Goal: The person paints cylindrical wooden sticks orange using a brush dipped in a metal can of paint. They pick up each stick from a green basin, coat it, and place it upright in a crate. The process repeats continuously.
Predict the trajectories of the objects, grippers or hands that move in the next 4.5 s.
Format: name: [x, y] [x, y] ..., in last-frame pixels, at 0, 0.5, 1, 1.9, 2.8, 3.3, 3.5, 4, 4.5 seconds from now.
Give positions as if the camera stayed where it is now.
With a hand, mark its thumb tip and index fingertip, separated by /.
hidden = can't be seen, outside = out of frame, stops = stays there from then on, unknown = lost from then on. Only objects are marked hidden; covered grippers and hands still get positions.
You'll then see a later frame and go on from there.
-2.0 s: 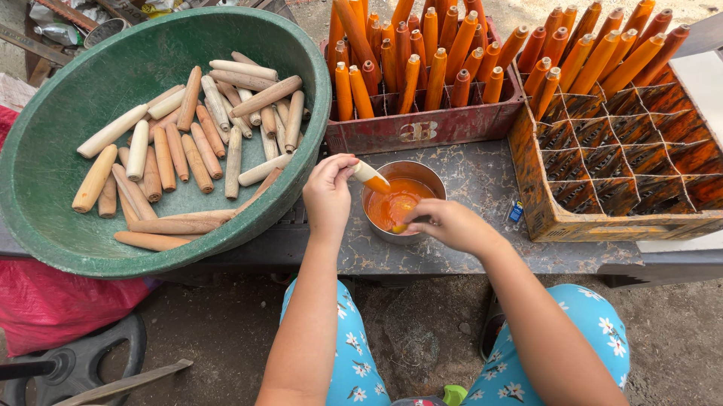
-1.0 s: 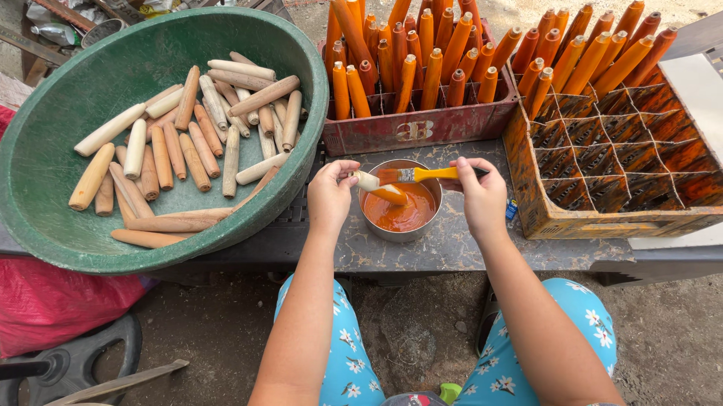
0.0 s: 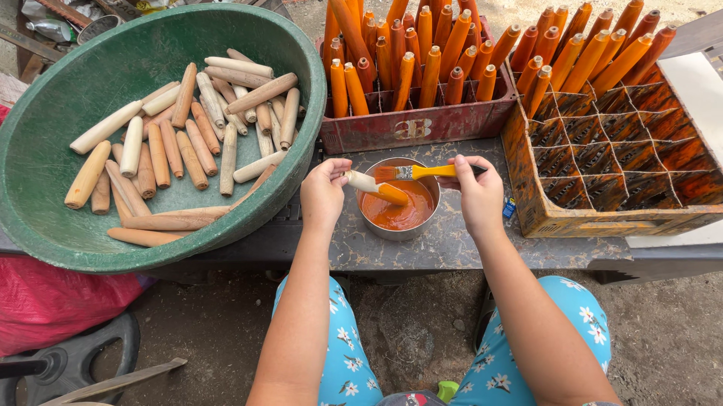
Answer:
wooden stick with orange paint: [377, 187] [378, 187] [361, 189] [377, 186] stops
yellow-handled paintbrush: [427, 171] [428, 188] [420, 174] [443, 177] [429, 182] [418, 191] [432, 185] [428, 171] [428, 187]
left hand: [346, 177]/[349, 161] [342, 176]/[348, 158] [339, 167]/[342, 158] [351, 166]/[355, 160] [347, 171]/[350, 160] [344, 173]/[348, 158] [345, 174]/[348, 158] [352, 176]/[350, 141] [349, 173]/[335, 143]
right hand: [460, 159]/[452, 163] [439, 173]/[446, 177] [423, 180]/[425, 172] [465, 157]/[461, 162] [454, 161]/[449, 167] [429, 175]/[431, 181] [441, 168]/[440, 175] [467, 161]/[459, 166] [444, 171]/[442, 177]

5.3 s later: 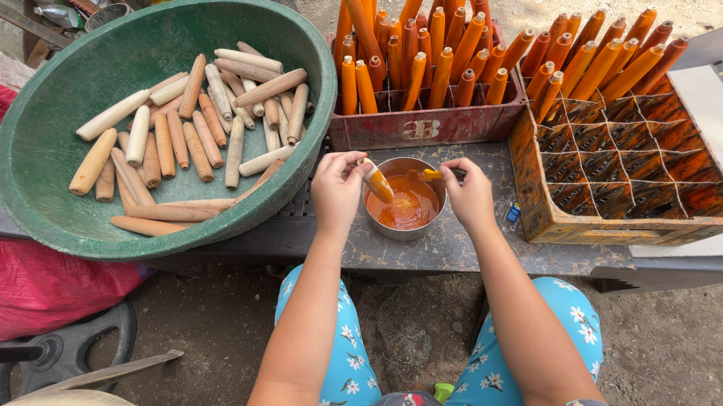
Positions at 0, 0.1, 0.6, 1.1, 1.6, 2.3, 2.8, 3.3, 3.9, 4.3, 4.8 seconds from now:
wooden stick with orange paint: [376, 180] [368, 168] [367, 171] [384, 189] [381, 186] [381, 188] [386, 188] [388, 188] [392, 187] stops
yellow-handled paintbrush: [433, 174] [421, 172] [408, 219] [450, 181] [442, 188] [441, 177] [435, 177] [444, 177] [449, 169] stops
left hand: [367, 165]/[363, 157] [357, 160]/[350, 150] [351, 159]/[346, 150] [368, 168]/[366, 160] [361, 166]/[356, 162] [360, 169]/[353, 165] [367, 169]/[361, 165] [366, 170]/[364, 161] [372, 170]/[371, 168] [373, 170]/[369, 164] [373, 169]/[369, 160]
right hand: [442, 167]/[445, 167] [428, 175]/[430, 170] [415, 214]/[413, 210] [472, 163]/[467, 167] [466, 171]/[462, 176] [459, 164]/[454, 168] [470, 165]/[461, 170] [472, 166]/[465, 169] [486, 159]/[478, 163] [472, 161]/[466, 165] [487, 159]/[478, 163]

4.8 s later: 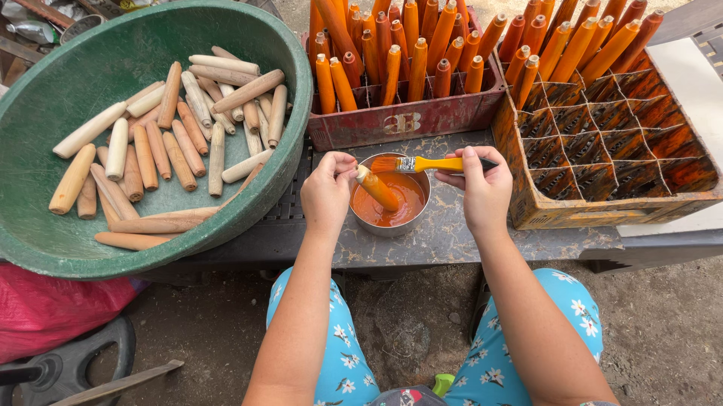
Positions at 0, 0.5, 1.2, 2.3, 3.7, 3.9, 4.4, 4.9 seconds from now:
wooden stick with orange paint: [377, 188] [377, 189] [378, 186] [374, 185] [365, 183] [349, 174] [359, 173] [368, 189]
yellow-handled paintbrush: [430, 165] [423, 172] [409, 176] [426, 176] [406, 173] [393, 182] [405, 203] [433, 166]
left hand: [354, 169]/[349, 161] [351, 168]/[350, 157] [352, 166]/[346, 159] [345, 163]/[343, 154] [347, 163]/[347, 153] [326, 156]/[329, 150] [336, 158]/[340, 147] [346, 164]/[349, 147]
right hand: [468, 153]/[460, 157] [457, 159]/[451, 164] [430, 178]/[428, 177] [453, 179]/[446, 175] [414, 182]/[414, 174] [397, 193]/[394, 184] [419, 201]/[416, 195] [474, 155]/[461, 158]

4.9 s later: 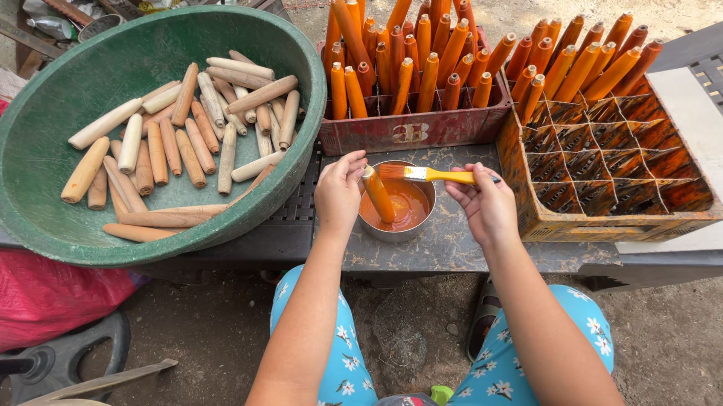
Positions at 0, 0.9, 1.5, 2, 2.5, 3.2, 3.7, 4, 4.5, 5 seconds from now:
yellow-handled paintbrush: [442, 176] [430, 195] [432, 191] [433, 177] [445, 183] [431, 204] stops
left hand: [358, 170]/[362, 153] [353, 174]/[357, 155] [350, 174]/[360, 153] [359, 174]/[363, 149] [346, 168]/[344, 141] [343, 176]/[342, 153] [259, 255]/[257, 238] [230, 313]/[220, 301] [278, 271]/[269, 271] [273, 280]/[272, 267]
right hand: [482, 167]/[469, 169] [455, 175]/[452, 180] [448, 178]/[449, 181] [471, 168]/[463, 170] [459, 172]/[460, 171] [443, 191]/[448, 196] [472, 174]/[487, 167] [498, 167]/[509, 155] [490, 166]/[499, 153] [479, 173]/[486, 159]

